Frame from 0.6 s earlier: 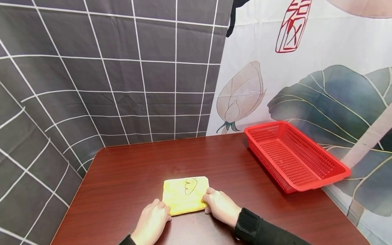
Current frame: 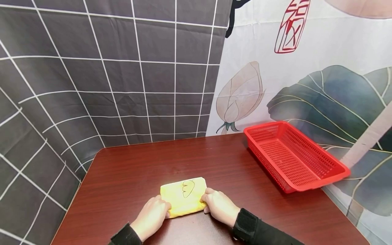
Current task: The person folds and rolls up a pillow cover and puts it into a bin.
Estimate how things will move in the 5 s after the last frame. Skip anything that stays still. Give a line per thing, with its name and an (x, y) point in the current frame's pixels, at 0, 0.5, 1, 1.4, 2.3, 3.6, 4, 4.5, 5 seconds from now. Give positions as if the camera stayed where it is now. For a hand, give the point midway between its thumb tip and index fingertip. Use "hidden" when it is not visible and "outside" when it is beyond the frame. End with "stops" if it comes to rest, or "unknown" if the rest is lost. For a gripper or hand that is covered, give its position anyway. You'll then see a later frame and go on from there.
yellow pillow cover: (184, 197) (182, 202) stops
left hand: (169, 218) (166, 220) (164, 218) (165, 217) (164, 214) (164, 226) (163, 224) (164, 221) (163, 218)

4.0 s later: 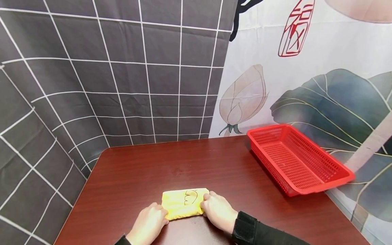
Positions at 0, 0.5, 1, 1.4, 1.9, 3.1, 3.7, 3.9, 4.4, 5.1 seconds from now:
yellow pillow cover: (184, 203) (185, 203) (185, 203) (184, 205) (184, 209) stops
right hand: (208, 210) (208, 213) (208, 212) (208, 212) (207, 215) (204, 211) (207, 218) (207, 218) (206, 218) (205, 215)

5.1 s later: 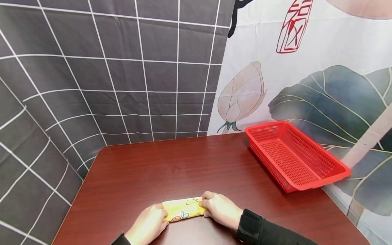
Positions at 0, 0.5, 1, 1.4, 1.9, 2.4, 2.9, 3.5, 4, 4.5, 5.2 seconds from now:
yellow pillow cover: (183, 209) (183, 209) (183, 208) (183, 207) (184, 207) (186, 207) (187, 204) (186, 201) (186, 200) (187, 200) (195, 207)
left hand: (167, 225) (168, 227) (169, 217) (170, 211) (170, 209) (178, 217) (178, 212) (177, 208) (177, 205) (177, 203) (184, 202)
right hand: (204, 212) (204, 211) (203, 209) (207, 209) (206, 205) (206, 205) (206, 204) (202, 197) (202, 201) (200, 203) (202, 207)

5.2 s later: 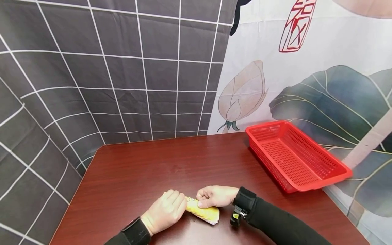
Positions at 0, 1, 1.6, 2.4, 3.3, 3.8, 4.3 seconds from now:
yellow pillow cover: (196, 208) (199, 209) (213, 183) (276, 134) (274, 156) (273, 155) hidden
left hand: (184, 203) (187, 205) (155, 197) (141, 206) (143, 211) stops
right hand: (203, 208) (205, 214) (223, 190) (281, 139) (283, 162) (280, 161) unknown

